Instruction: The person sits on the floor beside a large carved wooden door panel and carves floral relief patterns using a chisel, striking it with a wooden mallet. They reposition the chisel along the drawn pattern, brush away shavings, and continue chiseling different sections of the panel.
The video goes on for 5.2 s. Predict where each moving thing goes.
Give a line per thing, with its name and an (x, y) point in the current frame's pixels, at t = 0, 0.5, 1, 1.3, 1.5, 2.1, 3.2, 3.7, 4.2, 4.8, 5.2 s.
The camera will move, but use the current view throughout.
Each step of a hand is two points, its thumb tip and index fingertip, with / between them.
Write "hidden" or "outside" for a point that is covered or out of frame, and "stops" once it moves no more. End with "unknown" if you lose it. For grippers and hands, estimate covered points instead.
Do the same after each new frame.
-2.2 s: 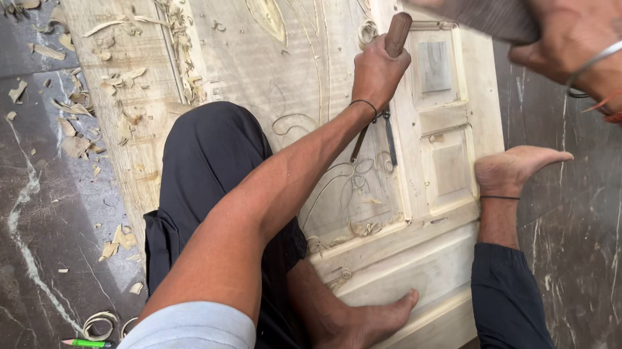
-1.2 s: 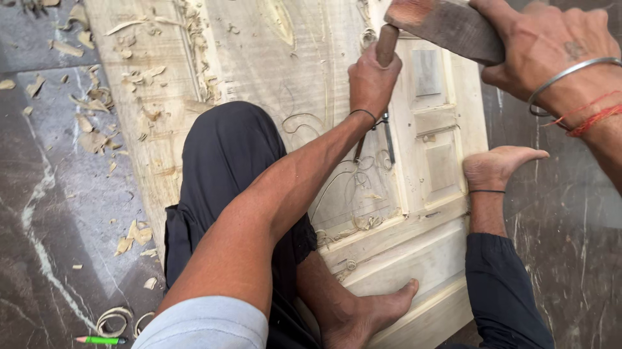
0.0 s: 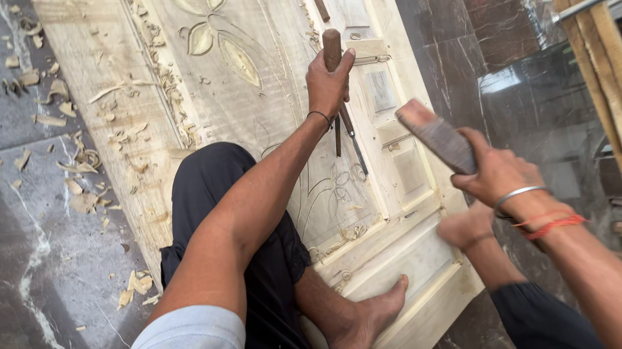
wooden-handled carving chisel: (334, 87) (341, 101) (341, 115) (361, 121) (379, 128) (377, 114) hidden (335, 144) (339, 141) (342, 142) (345, 144)
dark wooden block mallet: (449, 147) (395, 201) (390, 206) (391, 207) (393, 207) hidden hidden hidden hidden hidden hidden
left hand: (352, 50)/(343, 66) (361, 76)/(351, 89) (358, 88)/(349, 106) (384, 116)/(376, 109) (401, 129)/(396, 111) (396, 114)/(387, 105) unknown
right hand: (454, 182)/(463, 130) (388, 223)/(406, 192) (380, 224)/(400, 199) (381, 221)/(400, 200) (382, 221)/(401, 197) (478, 214)/(446, 218) (472, 208)/(443, 220) (470, 211)/(443, 224) (468, 210)/(441, 219) stops

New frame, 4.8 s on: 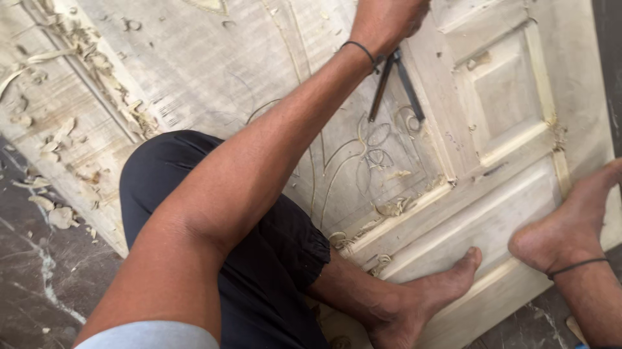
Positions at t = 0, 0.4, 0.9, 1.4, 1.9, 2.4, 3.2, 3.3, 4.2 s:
wooden-handled carving chisel: (390, 58) (394, 60) (401, 58) (398, 68) (408, 61) (433, 51) (472, 55) (477, 56) (424, 24)
dark wooden block mallet: hidden hidden hidden hidden hidden hidden hidden outside (513, 154)
left hand: outside/(421, 16) outside/(421, 27) outside/(441, 25) (458, 6)/(443, 30) (464, 6)/(441, 35) (496, 21)/(481, 16) (527, 55)/(510, 53) (528, 60)/(512, 57) outside/(451, 10)
right hand: outside/(562, 166) outside/(560, 160) outside/(571, 172) outside/(559, 161) outside/(557, 160) outside/(569, 168) outside/(581, 152) outside/(609, 117) (487, 170)/(529, 138)

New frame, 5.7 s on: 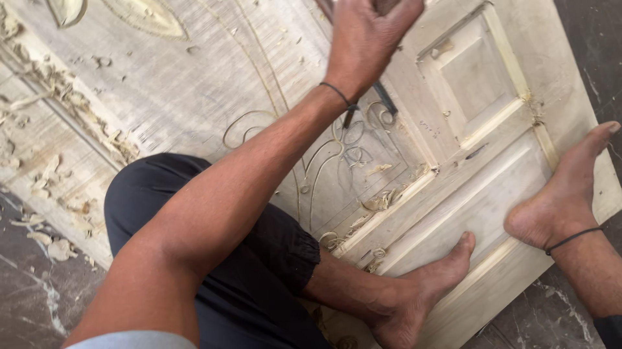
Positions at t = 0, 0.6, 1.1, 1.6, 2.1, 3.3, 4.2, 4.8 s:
wooden-handled carving chisel: (374, 39) (379, 44) (381, 40) (390, 46) (406, 42) (429, 46) (385, 40) (429, 64)
dark wooden block mallet: hidden hidden hidden hidden outside (621, 34) (477, 146) (477, 149)
left hand: outside/(405, 21) outside/(404, 31) outside/(410, 29) outside/(424, 23) (454, 11)/(436, 20) (471, 44)/(457, 49) outside/(404, 19) (488, 52)/(457, 69)
right hand: (618, 130)/(547, 135) (609, 133)/(553, 146) (603, 134)/(554, 148) (608, 135)/(550, 148) (604, 136)/(550, 143) (578, 79)/(576, 63) (456, 165)/(487, 134) (454, 166)/(482, 144)

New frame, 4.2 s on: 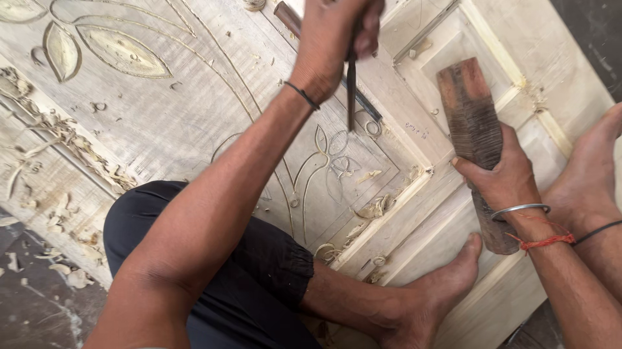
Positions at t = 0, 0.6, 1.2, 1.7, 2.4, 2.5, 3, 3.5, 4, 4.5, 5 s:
wooden-handled carving chisel: (353, 48) (396, 66) (401, 74) (415, 80) (445, 81) (443, 82) (459, 89) (480, 79) (485, 89) hidden hidden
dark wooden block mallet: (476, 141) (477, 143) (476, 138) (475, 136) (530, 140) (583, 142) outside (609, 118) (570, 209) (573, 163) (577, 114)
left hand: outside/(370, 25) (451, 46)/(428, 66) (460, 59)/(441, 75) (474, 68)/(458, 75) (479, 115)/(497, 77) (469, 111)/(484, 87) (485, 115)/(479, 101) (495, 103)/(493, 78) (493, 99)/(479, 108) (490, 100)/(479, 108) (470, 82)/(452, 100)
right hand: (455, 162)/(486, 126) (454, 164)/(482, 138) (453, 163)/(486, 137) (454, 164)/(486, 138) (486, 156)/(534, 119) (530, 149)/(562, 128) (567, 164)/(571, 162) (546, 155)/(543, 156) (532, 154)/(525, 155) (528, 151)/(518, 151) (527, 146)/(514, 145)

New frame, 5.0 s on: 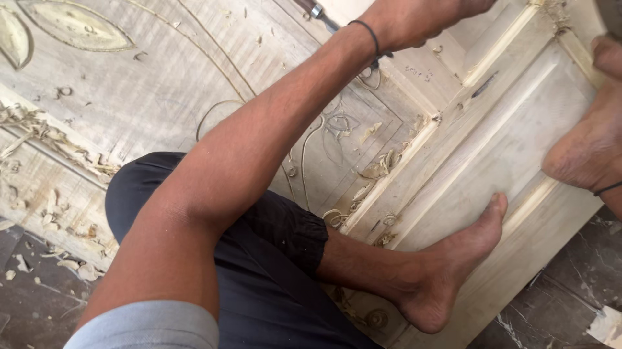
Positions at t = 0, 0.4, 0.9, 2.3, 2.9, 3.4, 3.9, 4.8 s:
wooden-handled carving chisel: hidden hidden hidden hidden (345, 80) (345, 78) (345, 76) (338, 45)
dark wooden block mallet: (612, 17) (610, 3) outside hidden hidden hidden hidden hidden
left hand: (480, 0)/(459, 28) outside/(444, 26) outside/(456, 8) outside outside outside outside outside
right hand: (551, 67)/(534, 70) (553, 61)/(533, 66) (556, 53)/(532, 57) (578, 42)/(534, 52) (593, 39)/(539, 51) (607, 30)/(544, 46) outside/(550, 40) outside/(552, 36)

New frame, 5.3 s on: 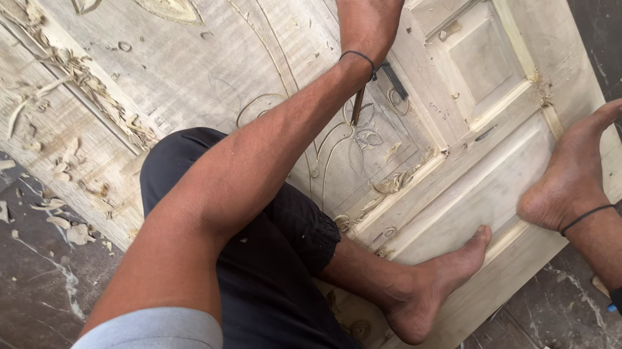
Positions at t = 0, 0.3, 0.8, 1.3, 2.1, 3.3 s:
wooden-handled carving chisel: (364, 73) (363, 74) (372, 64) (384, 35) (450, 264) (374, 58)
left hand: outside/(388, 15) outside/(388, 7) outside/(405, 9) outside/(399, 17) (446, 277)/(485, 273) (403, 16)/(389, 46)
right hand: outside/(548, 115) outside/(552, 120) (524, 169)/(605, 114) (480, 155)/(526, 111) (475, 142)/(503, 132) (471, 147)/(504, 139)

